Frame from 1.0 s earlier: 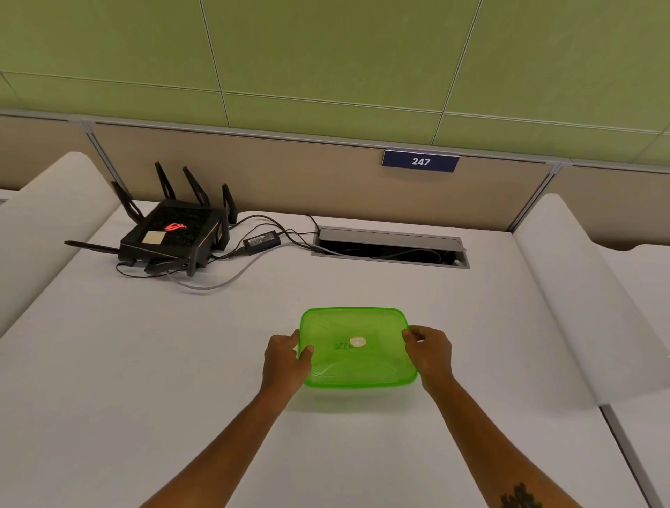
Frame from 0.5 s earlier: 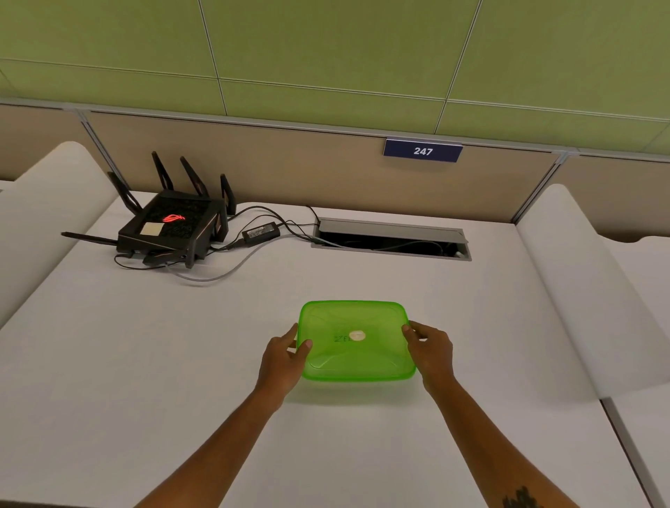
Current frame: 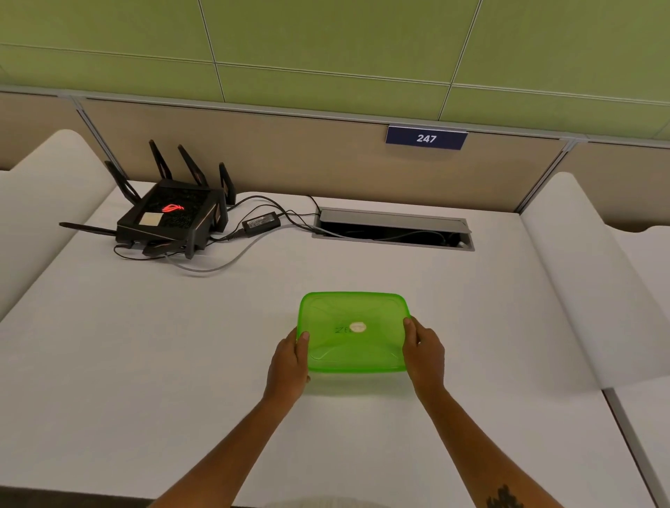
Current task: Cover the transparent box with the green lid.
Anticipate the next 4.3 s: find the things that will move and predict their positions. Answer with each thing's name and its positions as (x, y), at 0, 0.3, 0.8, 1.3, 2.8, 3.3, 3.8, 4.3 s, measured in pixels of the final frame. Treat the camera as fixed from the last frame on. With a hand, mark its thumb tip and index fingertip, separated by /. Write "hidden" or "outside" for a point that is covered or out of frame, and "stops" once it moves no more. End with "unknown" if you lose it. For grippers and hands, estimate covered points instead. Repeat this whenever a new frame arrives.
green plastic lid: (355, 332) (354, 333) (355, 333) (356, 333) (356, 332) (354, 336) (350, 287) (349, 256)
transparent plastic box: (355, 354) (355, 354) (355, 354) (355, 354) (355, 350) (354, 354) (350, 305) (349, 272)
left hand: (304, 333)/(311, 335) (301, 339)/(308, 339) (301, 323)/(303, 315) (304, 293)/(312, 310) (302, 293)/(301, 319) (299, 330)/(306, 321) (301, 278)/(315, 279) (305, 245)/(317, 253)
right hand: (411, 321)/(401, 326) (412, 322)/(400, 328) (408, 314)/(405, 310) (402, 294)/(399, 301) (401, 294)/(397, 304) (404, 326)/(406, 325) (399, 286)/(399, 281) (395, 259)/(396, 254)

